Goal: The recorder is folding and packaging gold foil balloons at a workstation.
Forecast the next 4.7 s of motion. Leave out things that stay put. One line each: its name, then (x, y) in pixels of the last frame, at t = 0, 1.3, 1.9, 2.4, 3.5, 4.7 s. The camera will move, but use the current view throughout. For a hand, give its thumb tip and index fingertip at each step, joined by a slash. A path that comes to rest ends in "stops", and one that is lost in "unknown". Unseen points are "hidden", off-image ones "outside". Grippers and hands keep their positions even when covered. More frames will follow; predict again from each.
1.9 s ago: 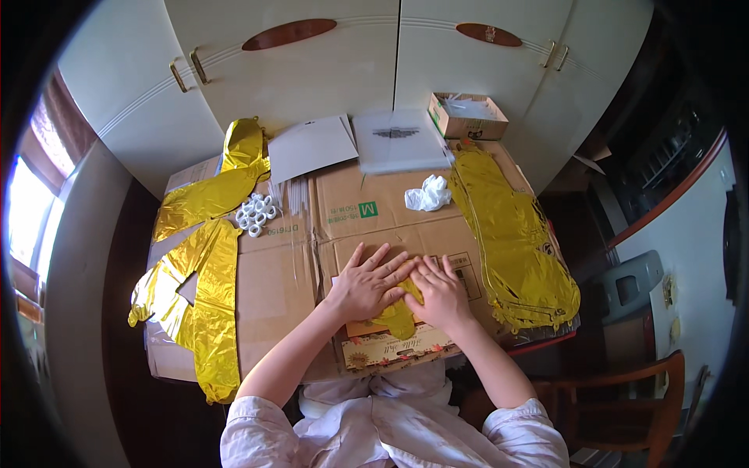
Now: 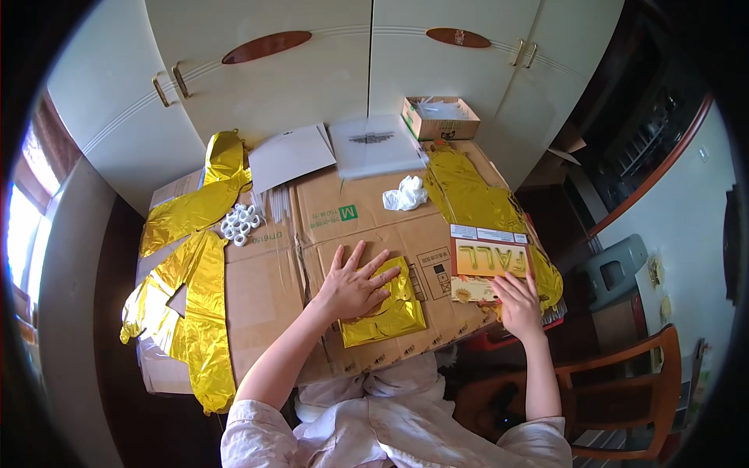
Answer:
left hand: (387, 292)/(397, 266) (383, 290)/(397, 266) (383, 286)/(390, 258) (382, 285)/(390, 256) (378, 276)/(388, 254) (390, 287)/(401, 262)
right hand: (506, 298)/(497, 285) (425, 310)/(420, 307) (414, 317)/(404, 311) (406, 320)/(395, 314) (384, 286)/(388, 281) (387, 320)/(386, 295)

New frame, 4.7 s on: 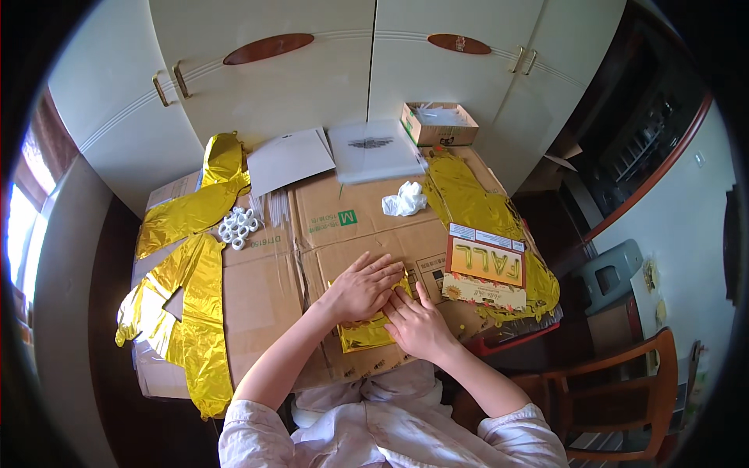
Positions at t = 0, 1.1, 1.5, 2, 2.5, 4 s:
left hand: (390, 293)/(401, 268) (352, 331)/(355, 294) (344, 342)/(332, 304) (384, 342)/(374, 303) (384, 345)/(370, 304) (396, 343)/(368, 289)
right hand: (386, 325)/(385, 300) (381, 357)/(385, 313) (384, 356)/(384, 315) (390, 346)/(387, 312) (375, 306)/(374, 279) (371, 317)/(374, 283)

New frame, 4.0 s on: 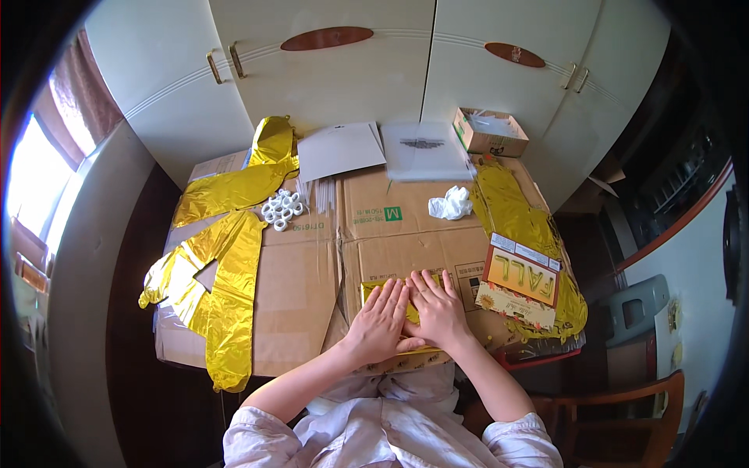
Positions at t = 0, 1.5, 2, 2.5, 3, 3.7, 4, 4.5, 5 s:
folded gold foil balloon: (405, 314) (409, 314) (403, 319) (404, 329) (400, 352) (400, 319) (396, 317) (393, 307) (390, 317)
left hand: (423, 344)/(404, 286) (404, 351)/(407, 299) (406, 356)/(412, 307) (405, 366)/(408, 313) (374, 376)/(393, 358) (371, 303)/(383, 298) (366, 302)/(378, 296) (362, 297)/(371, 291) (352, 304)/(363, 296)
right hand: (402, 315)/(411, 281) (436, 329)/(447, 315) (432, 367)/(430, 343) (421, 338)/(426, 298) (432, 386)/(413, 353) (429, 304)/(421, 305) (437, 290)/(434, 293) (432, 291)/(430, 288) (441, 303)/(427, 301)

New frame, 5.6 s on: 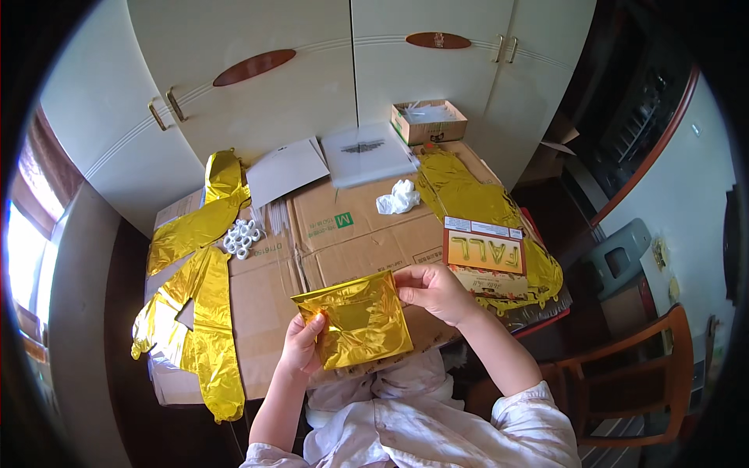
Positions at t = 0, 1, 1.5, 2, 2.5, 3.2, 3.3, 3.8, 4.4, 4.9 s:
folded gold foil balloon: (357, 321) (356, 317) (359, 318) (338, 307) (306, 303) (339, 300) (341, 299) (344, 306) (347, 310) (351, 309)
FALL printed card with grey back: (483, 257) (483, 257) (483, 257) (483, 258) (450, 234) (362, 297) (356, 300) (361, 297) stops
left hand: (318, 315)/(327, 308) (319, 314)/(324, 308) (321, 319)/(326, 308) (303, 313)/(306, 299) (277, 320)/(276, 309) (315, 315)/(314, 303) (320, 312)/(320, 300) (330, 311)/(328, 296) (355, 326)/(319, 292) (371, 336)/(321, 295)
right hand: (394, 292)/(384, 283) (394, 290)/(388, 280) (386, 286)/(392, 273) (453, 295)/(453, 253) (488, 241)/(486, 233) (392, 277)/(392, 251) (367, 280)/(362, 249) (337, 297)/(329, 264) (339, 300)/(328, 268) (339, 306)/(327, 269)

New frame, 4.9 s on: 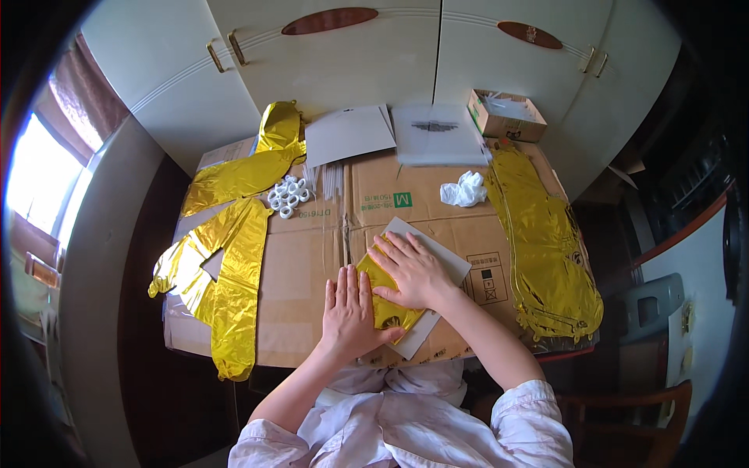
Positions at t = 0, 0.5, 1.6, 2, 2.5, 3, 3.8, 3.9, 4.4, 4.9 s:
folded gold foil balloon: (389, 295) (387, 287) (399, 304) (405, 299) (403, 299) (396, 307) (407, 346) stops
FALL printed card with grey back: (407, 288) (397, 286) (409, 297) (411, 296) (411, 296) (404, 302) (406, 336) stops
left hand: (402, 327)/(360, 273) (352, 283)/(342, 254) (370, 338)/(365, 281) (380, 325)/(377, 272) (374, 286)/(361, 258) (363, 291)/(367, 289) (392, 376)/(398, 370) (388, 375)/(397, 370) (349, 380)/(357, 385) (354, 362)/(365, 361)
right hand: (377, 288)/(373, 247) (404, 275)/(408, 234) (418, 329)/(436, 277) (423, 325)/(441, 273) unknown

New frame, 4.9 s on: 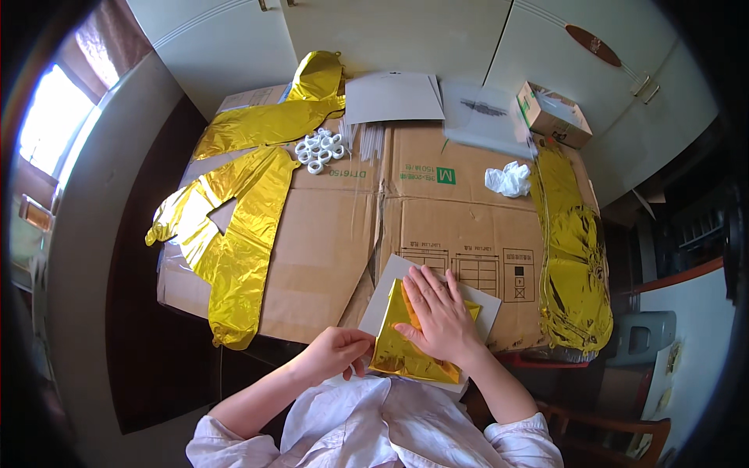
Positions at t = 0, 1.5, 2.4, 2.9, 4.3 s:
left hand: (368, 344)/(377, 344) (381, 342)/(384, 350) (384, 341)/(379, 344) (383, 341)/(379, 332) (386, 286)/(392, 273)

